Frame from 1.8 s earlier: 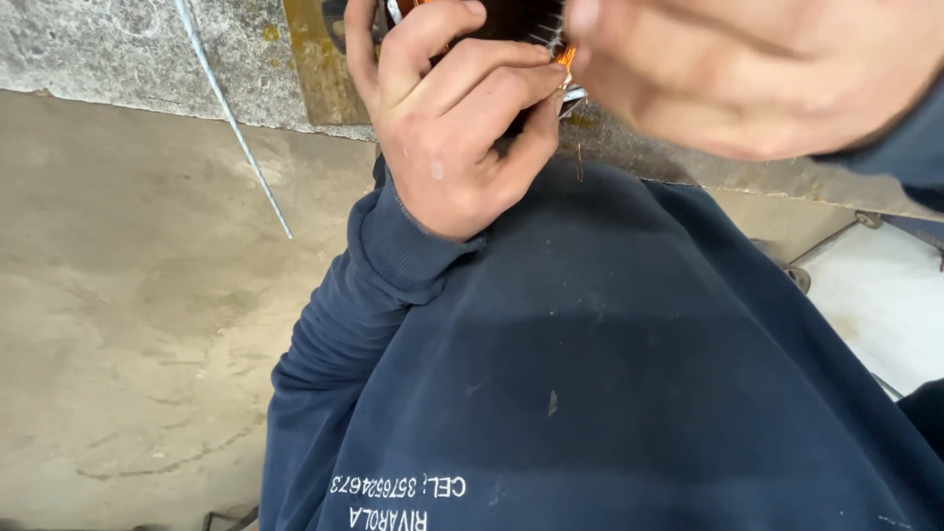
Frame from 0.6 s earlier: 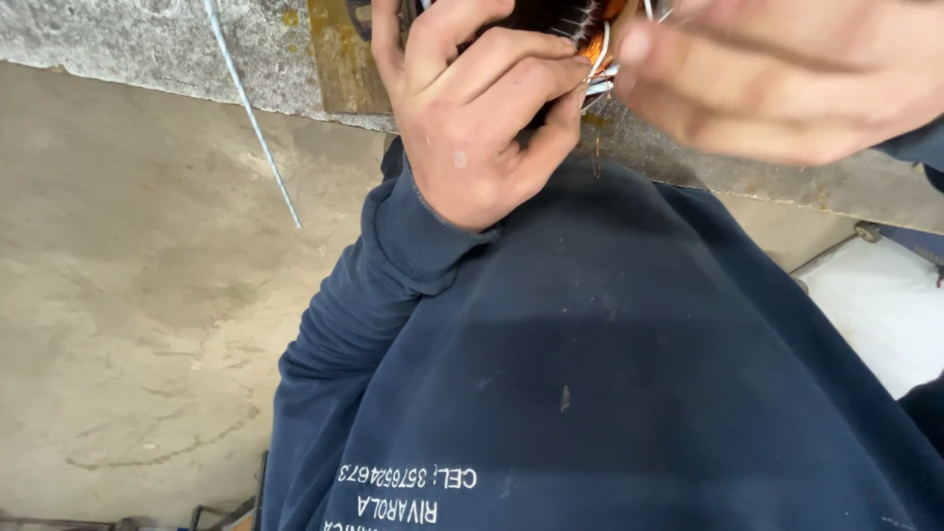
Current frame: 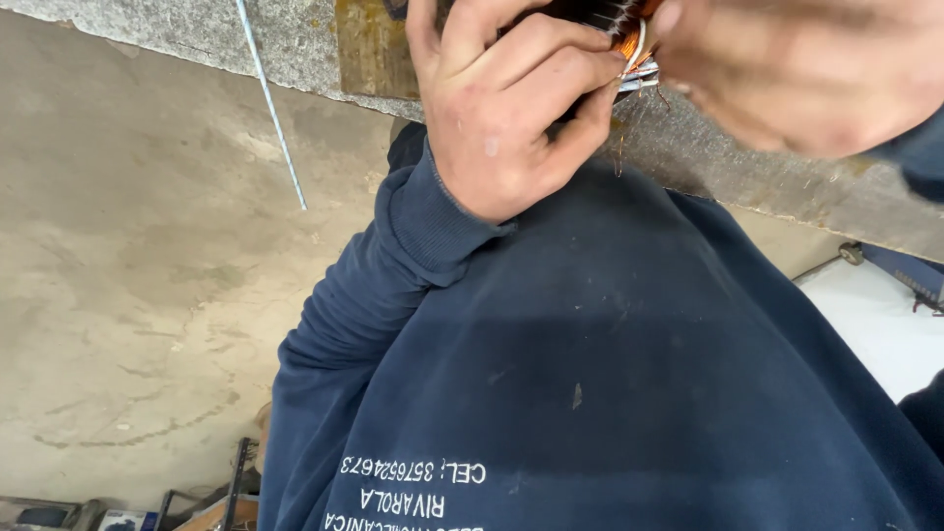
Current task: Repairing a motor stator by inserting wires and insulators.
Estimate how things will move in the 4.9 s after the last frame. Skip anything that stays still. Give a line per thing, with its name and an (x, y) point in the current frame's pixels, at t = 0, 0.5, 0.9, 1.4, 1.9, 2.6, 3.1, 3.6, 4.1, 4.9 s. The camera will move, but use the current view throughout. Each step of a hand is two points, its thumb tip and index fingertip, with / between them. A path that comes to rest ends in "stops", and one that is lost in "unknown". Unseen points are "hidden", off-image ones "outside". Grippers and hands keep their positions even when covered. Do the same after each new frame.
motor stator with copper windings: (568, 18) (574, 20) (571, 22) (574, 19) (572, 14) (572, 13) (577, 8) outside outside outside
left hand: (589, 78)/(610, 62) (589, 78)/(608, 64) (596, 75)/(603, 65) (594, 70)/(601, 61) (584, 75)/(600, 62) (583, 75)/(602, 59) (584, 75)/(610, 58) (600, 111)/(603, 73) (626, 110)/(648, 58) (649, 124)/(686, 103)
right hand: (697, 78)/(674, 66) (709, 60)/(683, 66) (717, 46)/(676, 81) (696, 88)/(675, 64) (722, 50)/(691, 37) (693, 70)/(681, 53) (756, 71)/(753, 54) (650, 84)/(647, 61) (718, 131)/(736, 118) (690, 169)/(702, 159)

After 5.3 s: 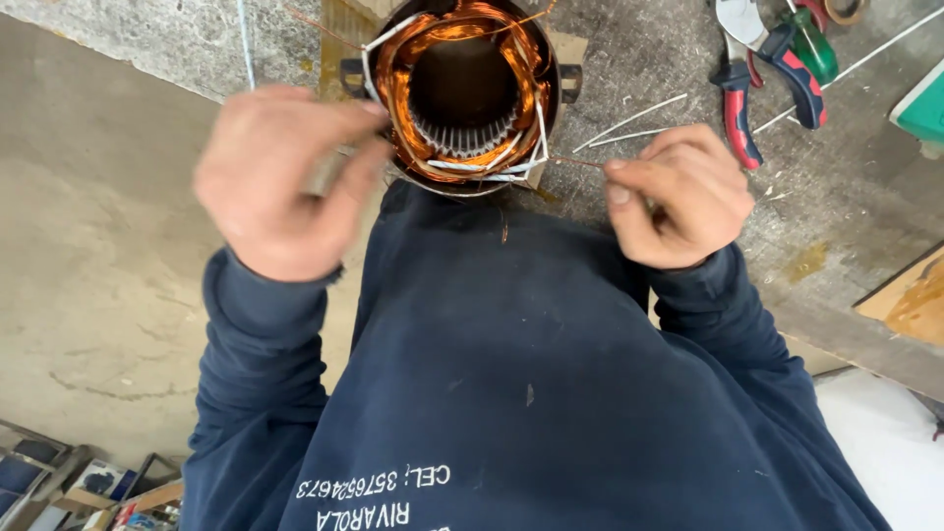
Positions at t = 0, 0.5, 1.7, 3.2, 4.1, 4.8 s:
motor stator with copper windings: (460, 93) (437, 98) (423, 52) (436, 96) (412, 137) (458, 132)
left hand: (395, 152)/(378, 132) (309, 139)/(308, 86) (315, 83)/(303, 16) outside outside outside
right hand: (615, 177)/(614, 169) (564, 53)/(549, 36) (540, 58)/(539, 51) (553, 38)/(553, 14) (686, 139)/(695, 124) (734, 101)/(788, 65)

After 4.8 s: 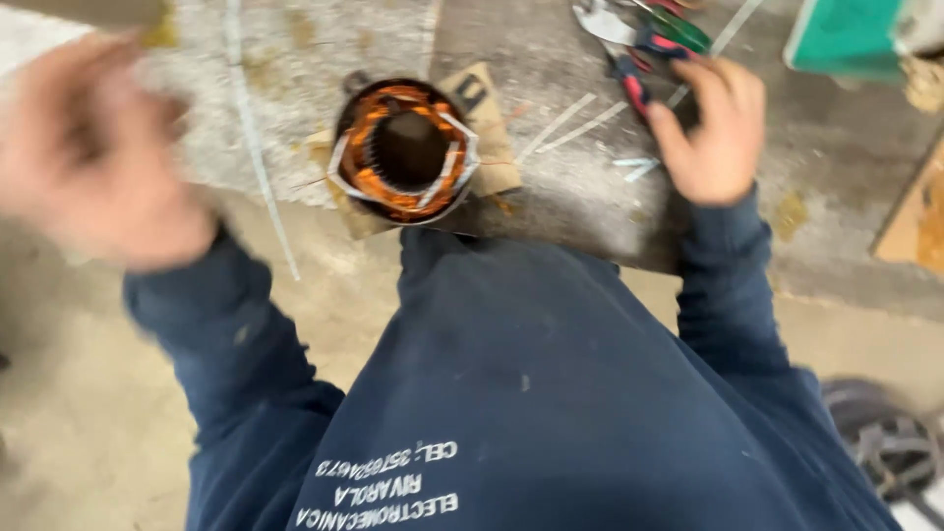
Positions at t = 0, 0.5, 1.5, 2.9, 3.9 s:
red and black cutting pliers: (631, 47) (679, 66) (733, 193) (684, 189) (714, 193)
thin white insulating sleeve: (583, 128) (583, 128) (640, 204) (637, 207) (591, 216)
left hand: (112, 81)/(107, 49) (592, 236)/(598, 198) (620, 213)/(618, 211) (614, 217)/(624, 212) (585, 227)/(585, 216)
right hand: (659, 115)/(684, 78) (622, 111)/(655, 59) (687, 227)/(685, 188) (667, 235)/(654, 181) (674, 232)/(674, 214)

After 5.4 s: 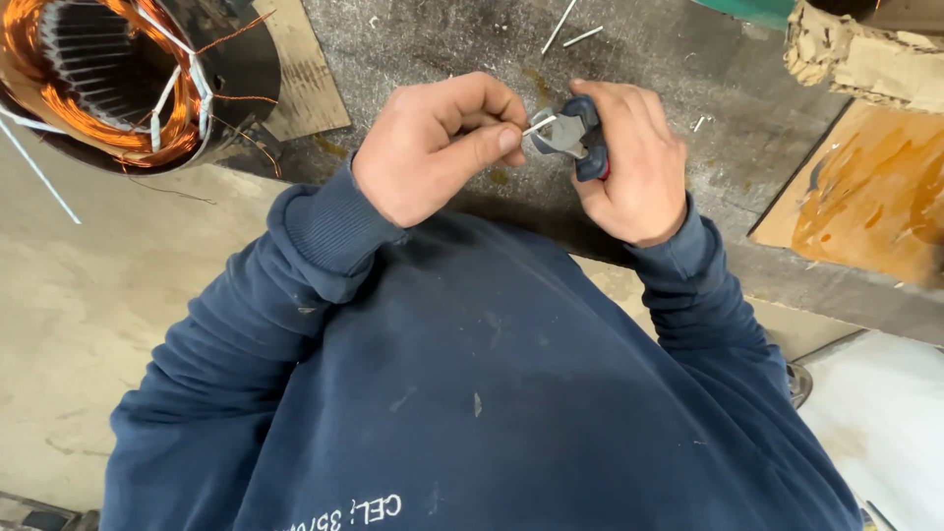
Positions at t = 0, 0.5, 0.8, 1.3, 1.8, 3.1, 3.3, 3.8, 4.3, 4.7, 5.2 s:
red and black cutting pliers: (575, 136) (578, 144) (620, 143) (653, 132) (701, 117) (755, 146) stops
thin white insulating sleeve: hidden hidden hidden (465, 139) (465, 139) (544, 150) (540, 150) (518, 127) stops
thin white insulating sleeve: (534, 127) (530, 143) (523, 170) (469, 111) (460, 123) (544, 146) (540, 147) (518, 123) stops
left hand: (509, 135)/(516, 126) (507, 146)/(519, 138) (505, 165)/(521, 161) (450, 125)/(459, 93) (410, 140)/(428, 126) (472, 238)/(481, 169) (485, 231)/(482, 156) (475, 215)/(451, 142) (443, 255)/(443, 198) (148, 140)/(130, 104) outside
right hand: (586, 162)/(578, 86) (582, 147)/(586, 119) (592, 162)/(600, 126) (651, 169)/(688, 105) (694, 161)/(734, 101) (597, 158)/(599, 147) (592, 155)/(594, 143) (585, 166)/(589, 152) (580, 173)/(581, 163) (531, 91)/(527, 84) (508, 92)/(506, 82)

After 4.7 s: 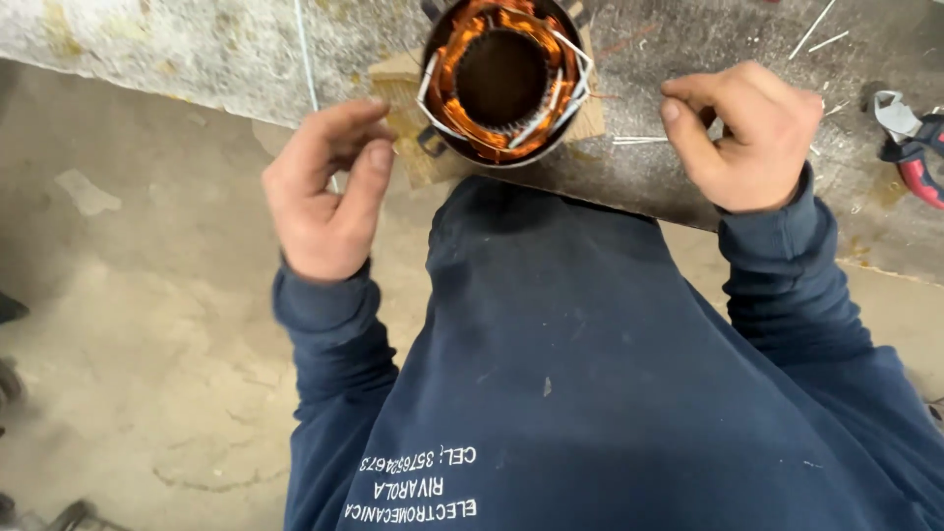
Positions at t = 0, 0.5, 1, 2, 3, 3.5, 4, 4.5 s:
motor stator with copper windings: (501, 80) (501, 80) (501, 80) (503, 66) (499, 49) (492, 46) (494, 60) (512, 55)
left hand: (384, 146)/(378, 120) outside (211, 37)/(257, 6) (351, 87)/(381, 69) (345, 96)/(354, 74) (331, 24)/(388, 18) (403, 120)/(419, 118) (408, 108)/(405, 83)
right hand: (678, 97)/(676, 91) (660, 98)/(659, 90) (721, 103)/(719, 90) (572, 175)/(585, 136) (554, 156)/(571, 127) (543, 153)/(573, 126) (566, 144)/(592, 112) (600, 89)/(622, 49)

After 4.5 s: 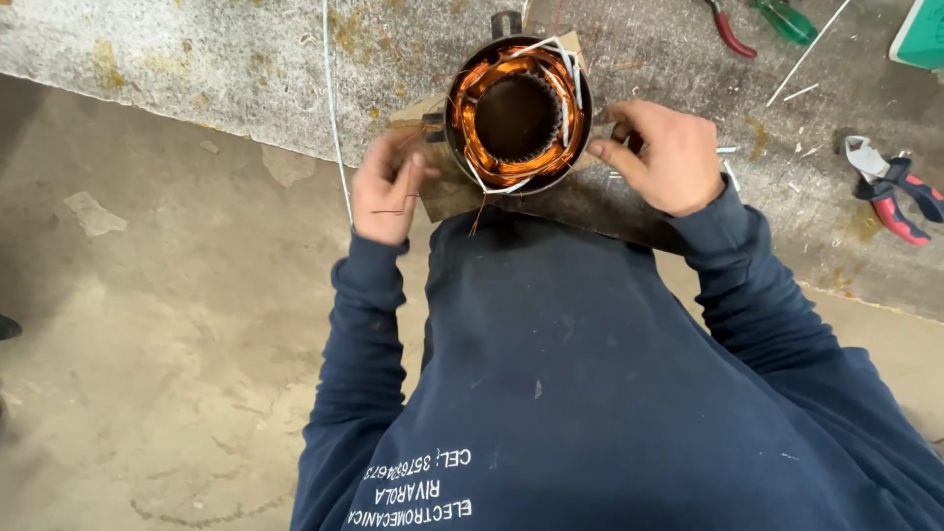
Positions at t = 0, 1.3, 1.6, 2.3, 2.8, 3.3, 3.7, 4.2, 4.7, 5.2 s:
red and black cutting pliers: (888, 184) (888, 184) (888, 184) (891, 140) (790, 125) (206, 197) (205, 202) (293, 191) (264, 153) (224, 185)
copper wire offcuts: hidden hidden hidden hidden (435, 7) (432, 26) (427, 19) (439, 15) (390, 12) (394, 18)
left hand: (419, 157)/(417, 135) (522, 267)/(512, 189) (531, 150)/(512, 137) (432, 99)/(440, 89) (460, 57)/(466, 49) (451, 66)/(455, 48) (450, 60)/(453, 42) (449, 64)/(455, 49) (408, 54)/(417, 50) (416, 53)/(424, 56)
right hand: (593, 146)/(611, 113) (711, 59)/(712, 58) (826, 98)/(825, 106) (862, 180)/(939, 150) (801, 151)/(809, 130) (656, 88)/(583, 11) (651, 102)/(577, 6) (650, 82)/(617, 39) (644, 42)/outside (604, 56)/outside

